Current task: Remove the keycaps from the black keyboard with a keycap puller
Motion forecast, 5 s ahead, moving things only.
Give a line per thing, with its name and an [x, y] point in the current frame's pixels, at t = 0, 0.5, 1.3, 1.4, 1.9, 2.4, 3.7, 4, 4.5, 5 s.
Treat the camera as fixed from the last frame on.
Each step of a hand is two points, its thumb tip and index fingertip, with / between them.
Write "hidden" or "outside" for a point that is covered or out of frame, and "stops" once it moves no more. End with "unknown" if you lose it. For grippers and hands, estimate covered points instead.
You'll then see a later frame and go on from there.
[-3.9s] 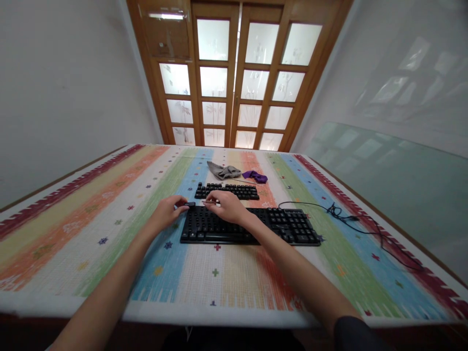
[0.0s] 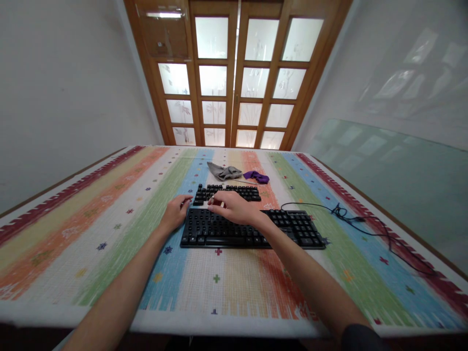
wire keycap puller: [210, 200] [207, 207] [208, 211] [209, 211] [216, 212] [216, 214] [206, 211] [207, 215] [196, 208] [206, 203]
left hand: [190, 201]/[194, 200] [192, 213]/[196, 212] [196, 231]/[202, 231] [196, 231]/[202, 231] [202, 235]/[204, 232] [202, 235]/[203, 232] [203, 239]/[204, 230] stops
right hand: [209, 208]/[211, 210] [205, 216]/[204, 217] [205, 219]/[204, 222] [206, 220]/[204, 222] [210, 221]/[209, 223] [206, 224]/[206, 226] [202, 222]/[202, 223] [202, 226]/[201, 226] [193, 219]/[195, 221] [200, 210]/[204, 219]

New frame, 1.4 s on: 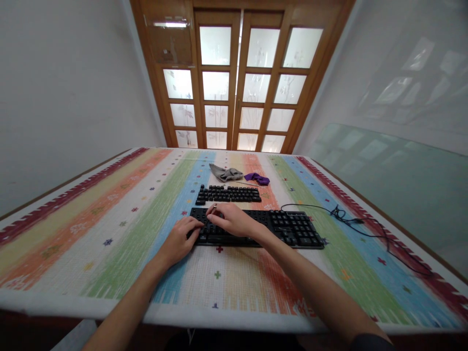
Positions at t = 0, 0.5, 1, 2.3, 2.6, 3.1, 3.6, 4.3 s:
wire keycap puller: [211, 210] [218, 211] [218, 213] [208, 210] [209, 214] [199, 207] [208, 202] [225, 205]
left hand: [198, 229]/[204, 229] [204, 232]/[206, 230] [204, 233]/[205, 230] [205, 237]/[206, 228] [206, 237]/[205, 229] [205, 237]/[204, 228] [206, 237]/[206, 226] [207, 228]/[208, 224]
right hand: [209, 217]/[207, 220] [212, 219]/[211, 221] [208, 222]/[208, 223] [205, 220]/[204, 221] [204, 224]/[203, 223] [196, 217]/[198, 219] [202, 209]/[206, 217] [219, 214]/[215, 215]

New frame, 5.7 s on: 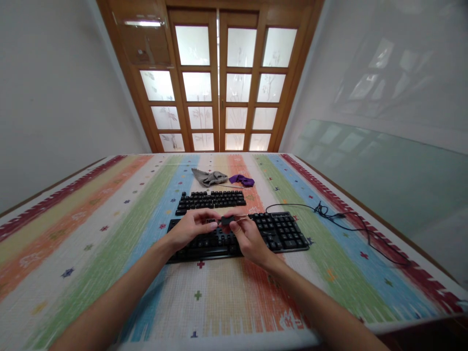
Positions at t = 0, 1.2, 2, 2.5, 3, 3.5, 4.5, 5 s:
wire keycap puller: [238, 218] [228, 225] [232, 225] [232, 224] [231, 227] [230, 227] [226, 229] [209, 230]
small black keycap: [224, 222] [213, 225] [188, 209] [193, 210] [193, 211] [191, 210] stops
left hand: [218, 226]/[220, 220] [212, 227]/[215, 225] [189, 211]/[189, 207] [195, 214]/[195, 213] [196, 213]/[195, 213] [194, 211]/[193, 212] [183, 210]/[186, 211] [188, 229]/[189, 233]
right hand: [230, 222]/[224, 221] [229, 231]/[221, 227] [230, 229]/[224, 225] [229, 229]/[224, 225] [229, 231]/[223, 227] [228, 232]/[222, 228] [223, 235]/[217, 229] [203, 235]/[198, 231]

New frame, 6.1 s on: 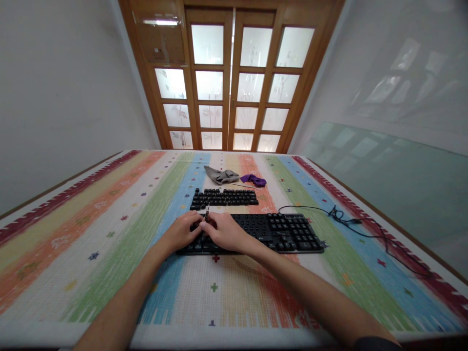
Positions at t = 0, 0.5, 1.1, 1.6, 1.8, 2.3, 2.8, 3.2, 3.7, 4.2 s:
wire keycap puller: [206, 214] [208, 208] [223, 205] [224, 207] [225, 206] [226, 209] [242, 212] [252, 212] [255, 213] [254, 216]
small black keycap: hidden hidden [215, 213] [216, 212] [216, 213] [213, 217] [207, 216] [205, 210] [209, 205] [208, 206]
left hand: [203, 225]/[201, 230] [202, 226]/[203, 229] [206, 219]/[209, 210] [207, 219]/[208, 214] [208, 221]/[209, 214] [212, 226]/[209, 218] [209, 221]/[209, 216] [209, 214]/[209, 210] [210, 210]/[211, 208] [209, 210]/[209, 209]
right hand: [201, 225]/[205, 232] [202, 215]/[204, 225] [218, 209]/[213, 209] [220, 212]/[214, 211] [221, 211]/[214, 210] [221, 215]/[215, 215] [234, 217]/[229, 216] [244, 216]/[238, 214] [246, 215]/[241, 216] [245, 217]/[239, 217]

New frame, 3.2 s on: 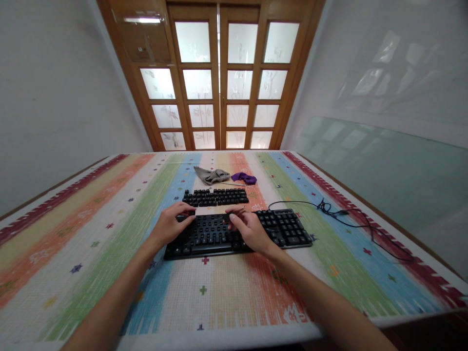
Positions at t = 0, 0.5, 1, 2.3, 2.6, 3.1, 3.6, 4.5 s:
right hand: [230, 216]/[225, 214] [233, 215]/[229, 216] [232, 217]/[227, 218] [230, 220]/[226, 221] [228, 222]/[225, 222] stops

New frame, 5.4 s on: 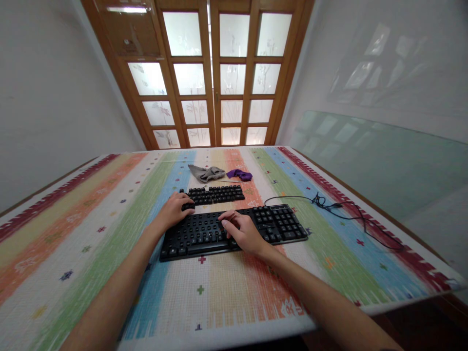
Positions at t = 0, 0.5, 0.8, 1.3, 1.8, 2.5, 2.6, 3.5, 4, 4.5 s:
wire keycap puller: [230, 216] [230, 216] [230, 216] [231, 216] [228, 218] [227, 219] [226, 219] [225, 221] [223, 225] [214, 223]
left hand: [193, 211]/[194, 206] [193, 211]/[194, 205] [193, 211]/[193, 207] [192, 209]/[194, 199] [182, 210]/[183, 206] [195, 204]/[194, 202] [196, 205]/[195, 202] [194, 207]/[195, 205] [187, 207]/[189, 207] [192, 223]/[195, 223]
right hand: [222, 222]/[219, 223] [223, 223]/[220, 223] [223, 222]/[219, 223] [223, 222]/[219, 222] [218, 225]/[217, 225] [217, 226]/[216, 225] [217, 226]/[215, 225] [216, 228]/[214, 227] [212, 233]/[212, 231] [202, 232]/[201, 231]

